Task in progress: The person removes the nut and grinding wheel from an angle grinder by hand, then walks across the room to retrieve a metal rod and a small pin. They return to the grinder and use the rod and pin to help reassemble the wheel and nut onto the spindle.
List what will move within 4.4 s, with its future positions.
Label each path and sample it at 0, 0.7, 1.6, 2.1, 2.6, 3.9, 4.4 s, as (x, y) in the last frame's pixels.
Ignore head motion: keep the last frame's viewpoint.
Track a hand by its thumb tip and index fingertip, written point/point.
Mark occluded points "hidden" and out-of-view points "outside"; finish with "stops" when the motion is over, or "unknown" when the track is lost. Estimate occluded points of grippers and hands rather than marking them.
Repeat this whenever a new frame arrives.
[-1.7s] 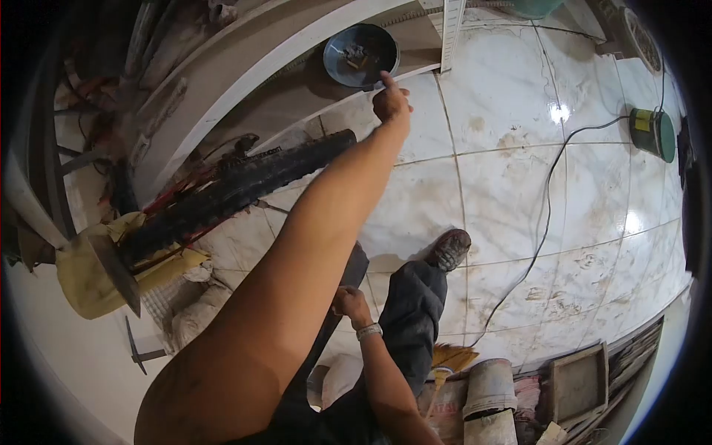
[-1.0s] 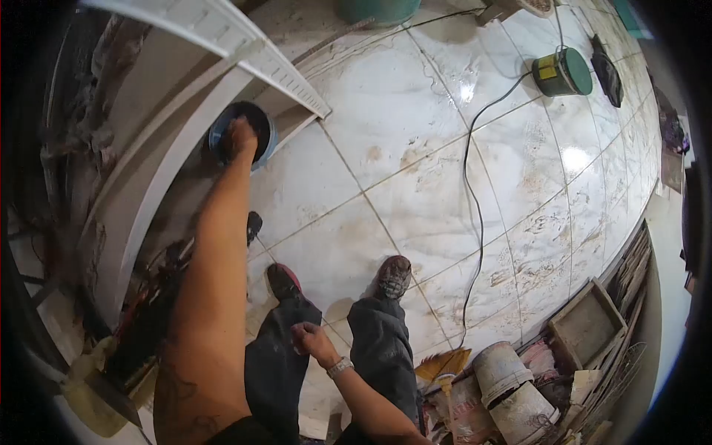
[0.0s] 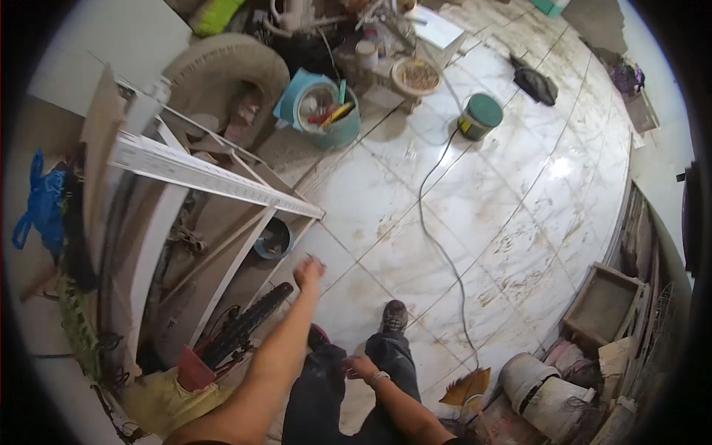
left hand: (314, 258)/(315, 263) (238, 406)/(235, 385) (290, 285)/(296, 289) (302, 280)/(308, 285) (300, 272)/(306, 279) (345, 53)/(347, 48) (340, 62)/(339, 64)
right hand: (344, 364)/(342, 363) (484, 394)/(484, 392) (393, 57)/(397, 61) (396, 51)/(400, 54) (397, 54)/(399, 58) (431, 87)/(431, 92) (431, 88)/(431, 93)

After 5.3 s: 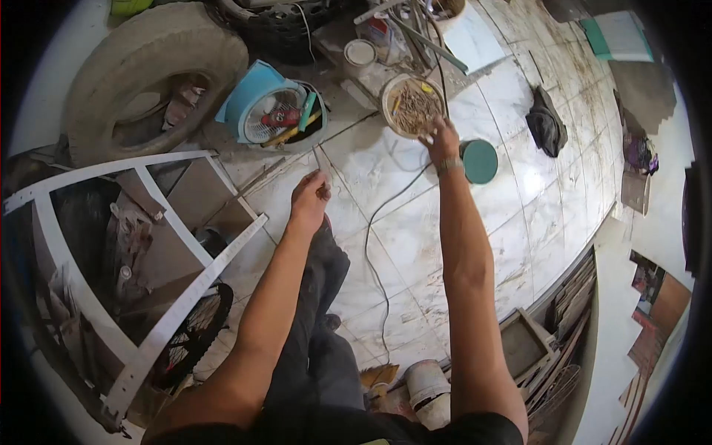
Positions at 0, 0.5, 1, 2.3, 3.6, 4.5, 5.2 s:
long metal nail: (318, 162) (317, 203) (316, 235) hidden hidden hidden hidden
left hand: (321, 174)/(322, 172) (343, 301)/(338, 282) (323, 246)/(315, 230) (281, 395)/(286, 390) outside outside outside
right hand: (436, 122)/(439, 117) (385, 260)/(384, 262) (353, 166)/(357, 168) outside (203, 434)/(203, 432) (187, 437)/(187, 437) outside

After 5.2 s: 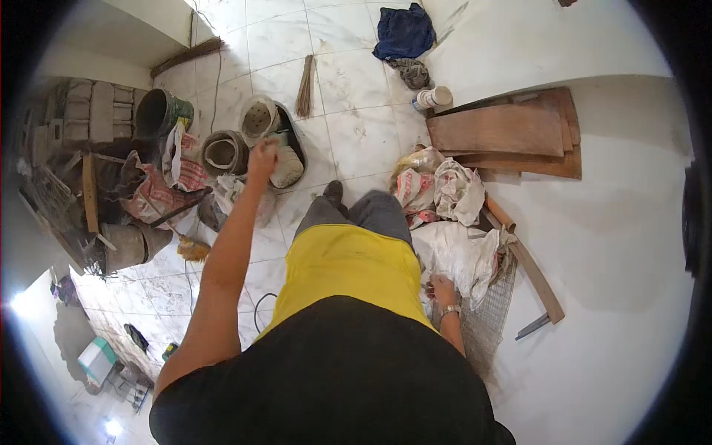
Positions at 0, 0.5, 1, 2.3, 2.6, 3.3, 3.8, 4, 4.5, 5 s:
left hand: (276, 153)/(277, 142) (268, 215)/(267, 216) (255, 75)/(256, 84) outside outside (250, 19)/(252, 18) outside outside outside outside
right hand: (432, 277)/(429, 279) (496, 113)/(495, 114) unknown

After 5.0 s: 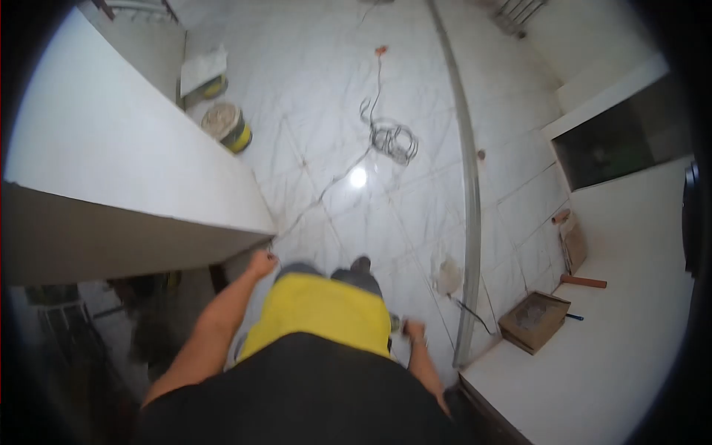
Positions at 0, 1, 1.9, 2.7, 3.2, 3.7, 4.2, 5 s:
left hand: (276, 257)/(275, 259) (278, 62)/(279, 65) (247, 30)/(247, 32) outside outside outside outside outside
right hand: (405, 324)/(404, 326) (394, 117)/(397, 124) (335, 4)/(336, 6) outside outside outside outside outside

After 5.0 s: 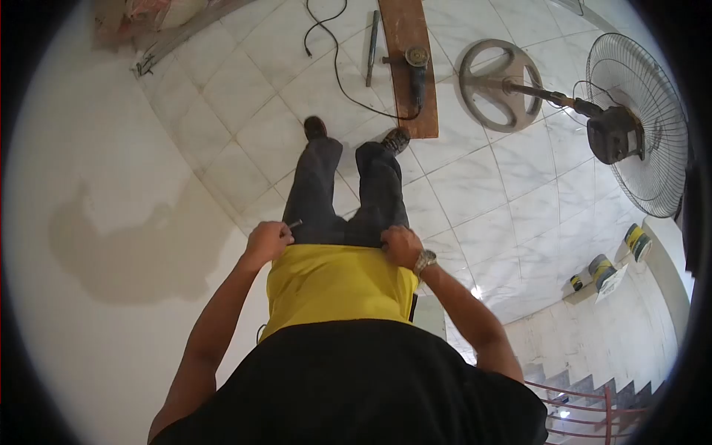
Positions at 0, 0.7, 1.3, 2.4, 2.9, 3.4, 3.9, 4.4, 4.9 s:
long metal nail: (294, 225) (316, 57) hidden (409, 33) (425, 38) (429, 46) (428, 46) (428, 45) (433, 53)
dark metal rod: (372, 49) (372, 49) (378, 53) (453, 71) (455, 88) (459, 90) (458, 86) (462, 85) (456, 105)
left hand: (292, 239)/(287, 233) (317, 69)/(307, 79) (380, 15)/(371, 10) (409, 38)/(411, 37) (426, 39)/(429, 40) (428, 50)/(431, 50) (426, 49)/(429, 50) (424, 49)/(427, 50) (429, 56)/(430, 56)
right hand: (384, 246)/(385, 236) (361, 161)/(362, 160) (414, 97)/(422, 98) (424, 59)/(427, 67) (435, 75)/(438, 80) (436, 72)/(439, 79) (433, 68)/(439, 75) (434, 68)/(439, 74) (435, 86)/(439, 93)

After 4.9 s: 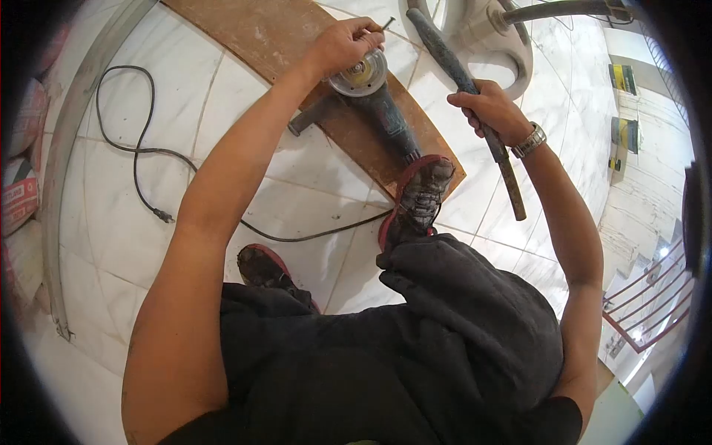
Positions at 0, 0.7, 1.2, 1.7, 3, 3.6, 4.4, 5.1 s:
long metal nail: (385, 27) (364, 28) (368, 26) (369, 26) (373, 28) (370, 29) stops
dark metal rod: (476, 106) (451, 51) (473, 47) (466, 59) (456, 49) (489, 30) (493, 17) (475, 30)
left hand: (382, 36)/(380, 38) (368, 37)/(372, 38) (368, 39)/(373, 39) (368, 37)/(374, 38) (373, 39)/(376, 43) (371, 39)/(374, 44) stops
right hand: (452, 98)/(468, 107) (433, 51)/(445, 61) (451, 45)/(460, 54) (455, 55)/(450, 67) (444, 48)/(445, 31) (459, 26)/(462, 16) (464, 20)/(466, 18) (451, 31)/(451, 23)

